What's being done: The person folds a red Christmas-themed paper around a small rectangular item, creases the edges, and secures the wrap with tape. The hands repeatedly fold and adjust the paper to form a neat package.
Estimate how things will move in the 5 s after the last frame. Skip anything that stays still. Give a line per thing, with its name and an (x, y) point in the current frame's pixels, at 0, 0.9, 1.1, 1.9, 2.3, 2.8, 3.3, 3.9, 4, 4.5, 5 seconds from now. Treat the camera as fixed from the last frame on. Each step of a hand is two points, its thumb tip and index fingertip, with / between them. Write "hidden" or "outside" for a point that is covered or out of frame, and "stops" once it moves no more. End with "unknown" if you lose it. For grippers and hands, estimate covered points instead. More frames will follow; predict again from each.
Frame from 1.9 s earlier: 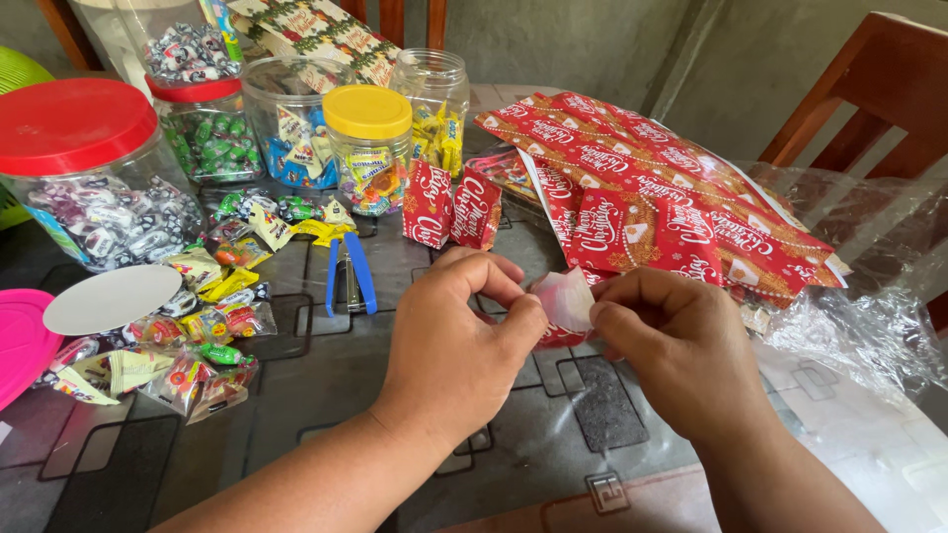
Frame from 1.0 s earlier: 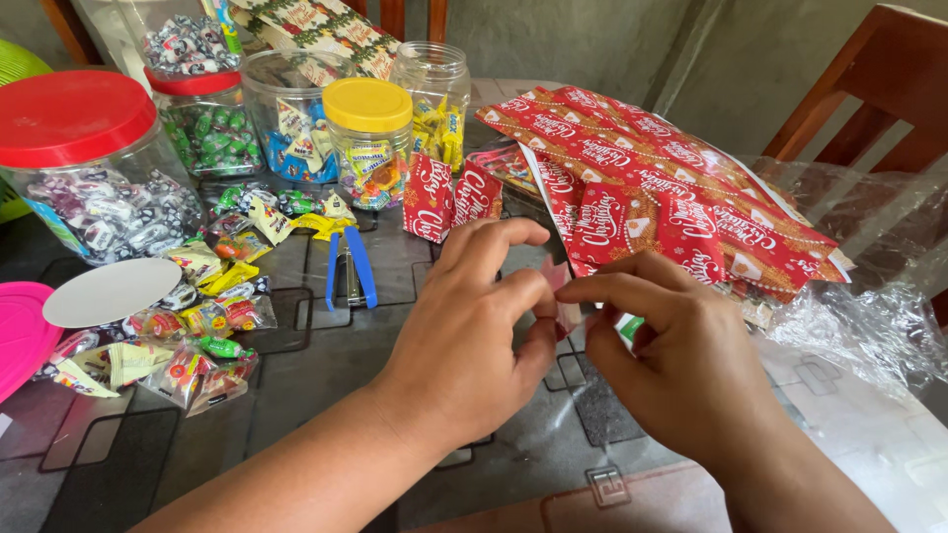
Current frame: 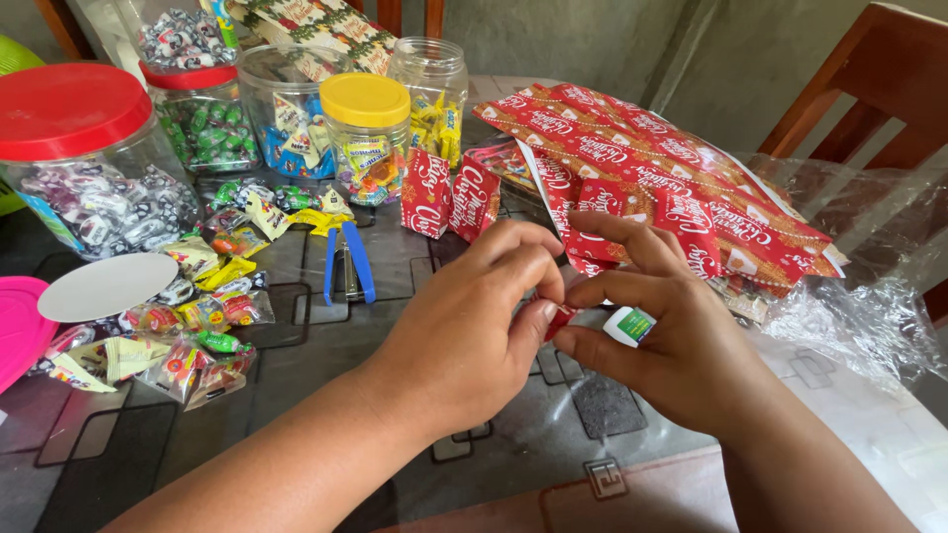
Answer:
small folded red Christmas paper bag: (557, 318) (564, 319) (558, 330) (553, 336) (542, 325) (530, 332) (536, 303) (530, 300) (527, 295) (527, 270) (526, 320)
left hand: (549, 310)/(549, 297) (558, 307)/(549, 272) (566, 334)/(577, 319) (551, 344)/(564, 313) (541, 336)/(533, 282) (533, 328)/(523, 293) (535, 311)/(535, 253) (529, 326)/(538, 264) (521, 325)/(514, 283) (532, 284)/(511, 277) (505, 396)/(525, 389)
right hand: (567, 345)/(564, 309) (592, 320)/(580, 328) (581, 336)/(570, 331) (568, 332)/(558, 332) (563, 334)/(554, 309) (560, 323)/(555, 302) (556, 322)/(557, 274) (555, 328)/(551, 295) (555, 326)/(552, 294) (553, 317)/(554, 292) (537, 366)/(540, 317)

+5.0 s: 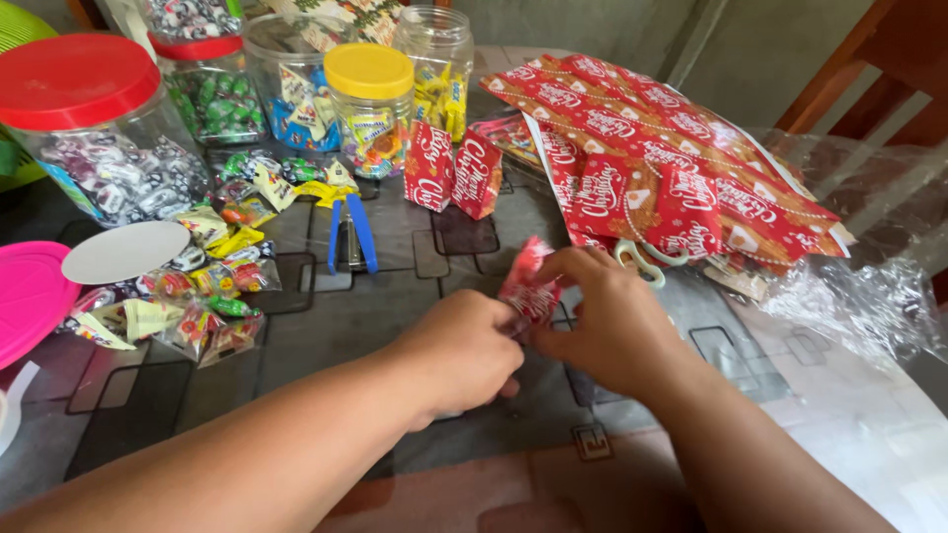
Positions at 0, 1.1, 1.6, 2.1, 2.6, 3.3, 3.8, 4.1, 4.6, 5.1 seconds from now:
small folded red Christmas paper bag: (529, 286) (457, 308) (464, 307) (456, 305) (465, 307) (473, 296) (484, 300) (489, 301) (481, 299) (499, 292)
left hand: (507, 357)/(526, 352) (473, 419)/(468, 358) (473, 417)/(463, 389) (461, 398)/(463, 379) (463, 385)/(476, 369) (477, 345)/(479, 335) (482, 339)/(481, 337) (483, 345)/(477, 346) (467, 379)/(469, 363) (467, 377)/(481, 359)
right hand: (538, 329)/(543, 282) (481, 333)/(479, 307) (494, 332)/(492, 318) (525, 380)/(496, 362) (502, 362)/(478, 338) (503, 327)/(493, 308) (510, 326)/(500, 308) (508, 342)/(501, 323) (495, 346)/(491, 326) (524, 321)/(522, 305)

